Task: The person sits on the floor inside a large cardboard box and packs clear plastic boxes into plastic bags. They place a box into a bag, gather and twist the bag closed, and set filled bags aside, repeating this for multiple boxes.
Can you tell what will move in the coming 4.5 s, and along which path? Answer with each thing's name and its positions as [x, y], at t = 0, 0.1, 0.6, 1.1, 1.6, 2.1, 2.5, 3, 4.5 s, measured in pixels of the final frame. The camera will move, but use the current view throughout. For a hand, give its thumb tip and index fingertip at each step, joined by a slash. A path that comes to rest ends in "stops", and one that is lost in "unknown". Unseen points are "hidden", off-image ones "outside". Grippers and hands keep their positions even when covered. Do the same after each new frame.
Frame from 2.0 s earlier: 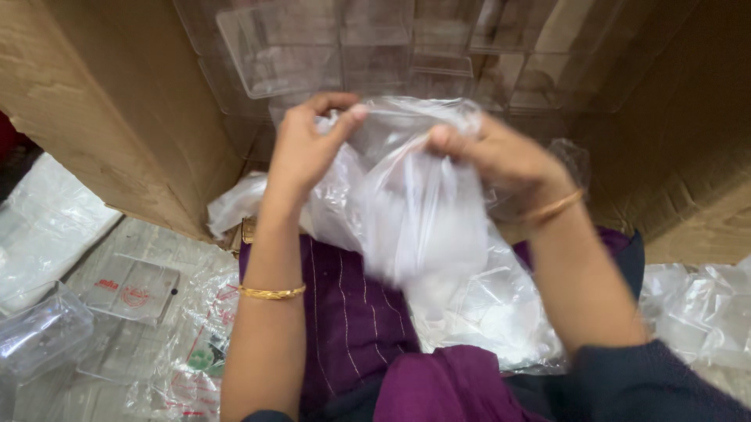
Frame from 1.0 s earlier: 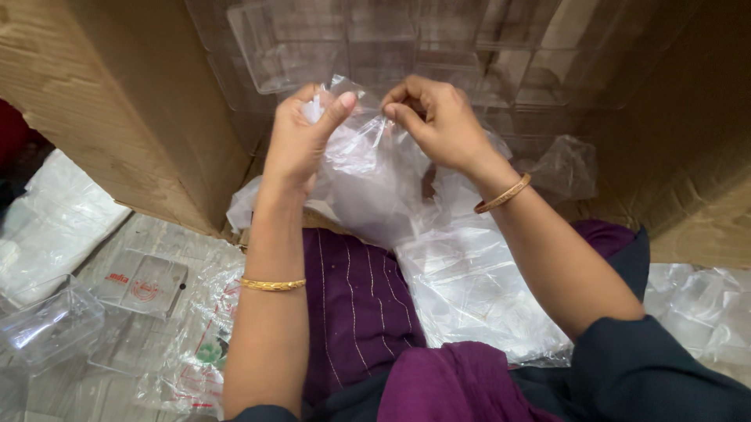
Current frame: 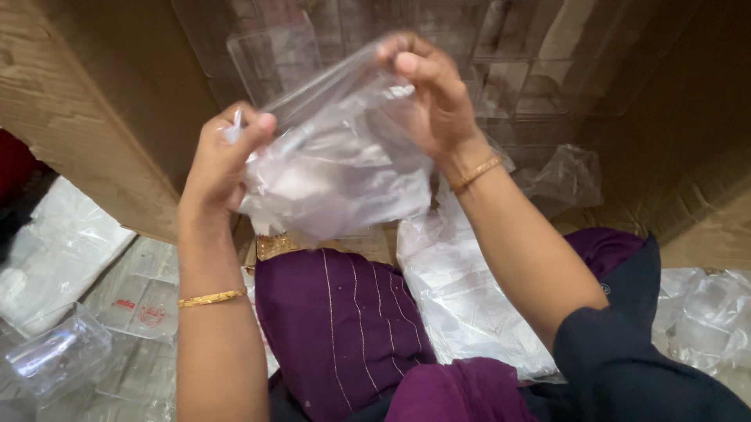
bunch of clear plastic bags: [334, 170] [315, 173] [304, 145] [323, 180] [340, 231] [346, 213] [345, 223] [332, 260] [308, 298]
clear plastic box: [279, 64] [279, 64] [284, 58] [359, 136] [448, 288] [505, 207] [542, 207] stops
left hand: [267, 114]/[256, 132] [253, 96]/[239, 118] [214, 44]/[229, 46] [286, 79]/[305, 79] [382, 145]/[384, 139] [335, 113]/[372, 151] [345, 144]/[350, 137] [289, 161]/[296, 186] [336, 109]/[332, 121]
right hand: [399, 66]/[391, 66] [361, 46]/[358, 34] [349, 27]/[335, 18] [390, 102]/[348, 104] [449, 206]/[422, 187] [480, 142]/[476, 117] [373, 157]/[369, 155] [401, 161]/[392, 182] [383, 193]/[337, 213]

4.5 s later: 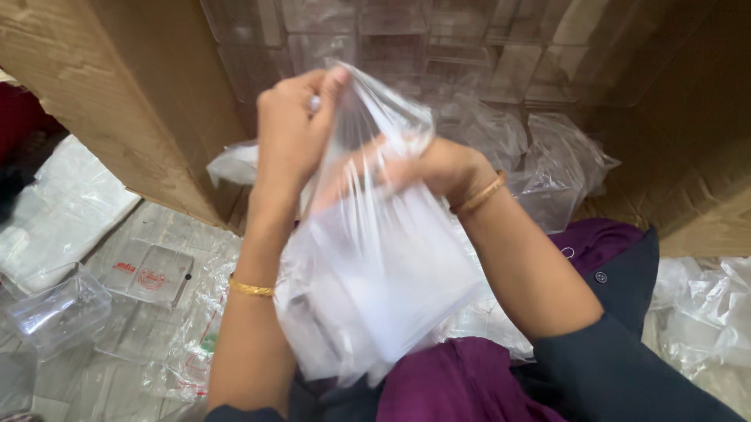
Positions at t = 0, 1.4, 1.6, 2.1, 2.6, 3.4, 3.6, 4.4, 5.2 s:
bunch of clear plastic bags: [307, 258] [348, 167] [353, 164] [361, 163] [426, 167] [474, 203] [472, 198] [473, 200] [460, 215]
clear plastic box: [393, 275] [488, 152] [488, 152] [488, 152] hidden hidden hidden hidden hidden
clear plastic box: hidden [449, 73] [449, 73] [449, 73] [464, 73] [539, 160] [555, 180] [571, 204] [571, 204]
left hand: [346, 67]/[341, 83] [350, 117]/[333, 120] [357, 123]/[346, 125] [352, 112]/[359, 132] [418, 71]/[423, 50] [503, 84]/[503, 83] [505, 82]/[501, 79] [477, 91]/[490, 126] [471, 167]/[457, 178]
right hand: [388, 149]/[341, 172] [378, 124]/[374, 118] [379, 112]/[381, 109] [402, 87]/[394, 88] [509, 59]/[500, 57] [537, 93]/[519, 73] [543, 107]/[509, 100] [519, 170]/[516, 121] [510, 158]/[504, 144]

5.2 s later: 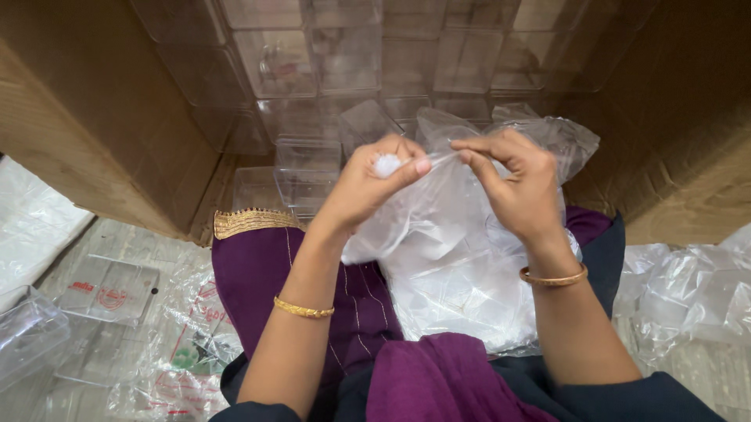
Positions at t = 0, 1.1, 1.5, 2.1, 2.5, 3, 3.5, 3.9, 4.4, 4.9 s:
bunch of clear plastic bags: [417, 217] [332, 223] [335, 224] [351, 306] [491, 215] [537, 235] [599, 331] [627, 284] [628, 277] [612, 303]
clear plastic box: [309, 170] [306, 170] [336, 159] [442, 295] [622, 177] [735, 277] [708, 262] [717, 195] [696, 179] hidden
pile of bagged plastic boxes: [690, 291] [690, 291] [690, 291] [690, 291] [690, 291] [690, 291] outside outside outside outside
left hand: [425, 166]/[412, 177] [274, 183]/[268, 173] [282, 140]/[288, 122] [402, 121]/[396, 120] [514, 145]/[515, 127] [664, 259]/[701, 253] [648, 261]/[633, 240] [663, 229]/[671, 199] [656, 220]/[660, 191] [658, 245]/[674, 226]
right hand: [463, 155]/[456, 140] [354, 170]/[341, 154] [392, 136]/[377, 122] [460, 204]/[410, 216] [710, 173]/[678, 161] [734, 279]/outside [679, 280]/outside [700, 202]/outside [673, 203]/[674, 202] [748, 178]/outside

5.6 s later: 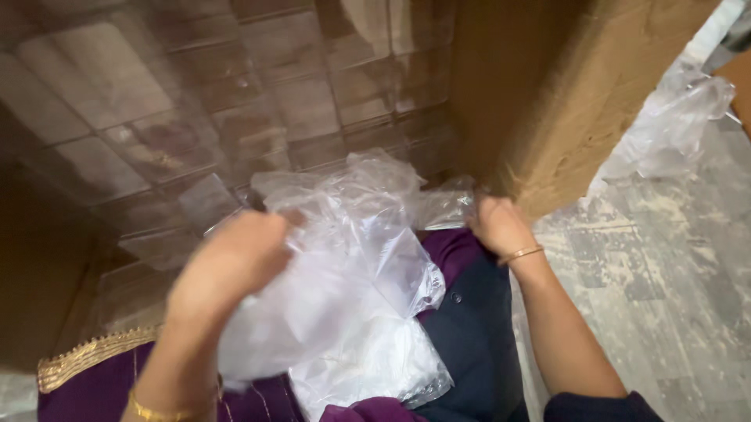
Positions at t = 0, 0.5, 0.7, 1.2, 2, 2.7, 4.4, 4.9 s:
bunch of clear plastic bags: [299, 311] [313, 257] [308, 272] [340, 284] [253, 276] [369, 272] [439, 170] [423, 189]
bundle of bagged plastic boxes: [370, 223] [378, 237] [383, 243] [391, 245] [490, 316] [484, 320] [654, 166] [644, 200]
left hand: [281, 249]/[302, 228] [333, 207]/[327, 177] [353, 206]/[355, 188] [374, 237]/[389, 218] [308, 210]/[321, 194] [442, 205]/[448, 198] [534, 168]/[532, 165] [525, 185]/[522, 185]
right hand: [465, 215]/[474, 194] [356, 215]/[363, 158] [361, 225]/[351, 178] [365, 236]/[356, 213] [564, 358]/[570, 349] [496, 275]/[500, 257] [675, 128]/[706, 117] [663, 137]/[706, 118]

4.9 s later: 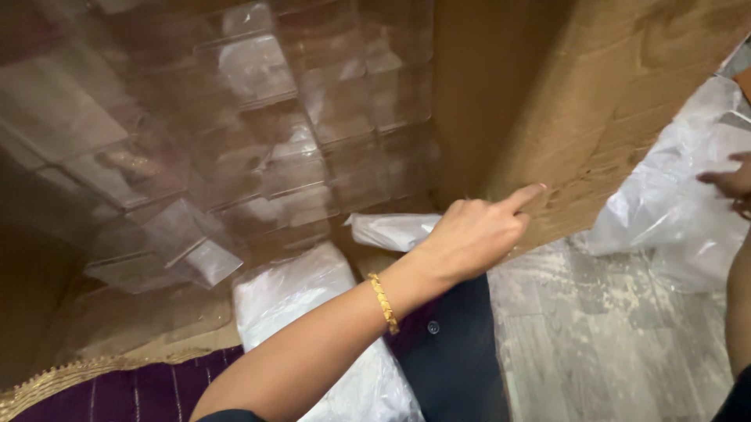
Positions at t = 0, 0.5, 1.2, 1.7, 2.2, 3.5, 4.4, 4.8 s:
bunch of clear plastic bags: [393, 231] outside [277, 347] [280, 358] [267, 378] [210, 365] [228, 353] [192, 406]
clear plastic box: hidden hidden hidden hidden hidden [168, 278] [214, 274] [210, 294]
left hand: [505, 230]/[501, 229] [270, 412]/[292, 376] [261, 238]/[278, 246] [273, 270]/[278, 262] [231, 277]/[242, 285] [143, 301]/[141, 295] [146, 294]/[166, 292] [108, 304]/[146, 300]
right hand: [670, 161]/[720, 140] [715, 110]/outside [287, 258]/[286, 246] [303, 268]/[303, 264] [287, 256]/[285, 266] [192, 242]/[149, 235] [224, 251]/[227, 243] [205, 261]/[180, 295]

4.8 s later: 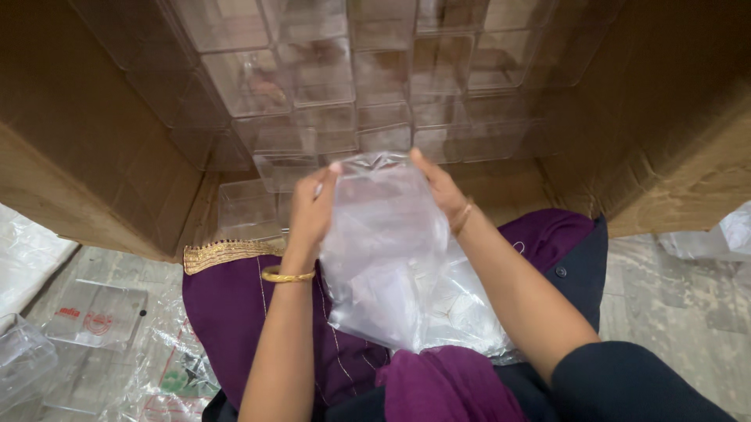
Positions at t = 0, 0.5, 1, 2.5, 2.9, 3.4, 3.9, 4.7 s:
bunch of clear plastic bags: [375, 275] [367, 254] [433, 236] [466, 246] [470, 206] [443, 211] [446, 234] [479, 230]
clear plastic box: [378, 193] [448, 190] [522, 150] stops
clear plastic box: hidden hidden hidden [525, 107] [525, 107] [525, 107] [523, 158] [532, 160]
left hand: [337, 168]/[346, 179] [366, 145]/[378, 148] [411, 125]/[440, 145] [470, 168]/[464, 183] [465, 143]/[453, 144] [474, 151]/[484, 125] [500, 149]/[489, 144] [493, 143]/[486, 138]
right hand: [409, 154]/[374, 182] [476, 143]/[467, 154] [447, 176]/[438, 147] [522, 161]/[512, 160] [546, 121]/[537, 121] [539, 160]/[535, 137] [545, 167]/[542, 147] [568, 160]/[564, 148]

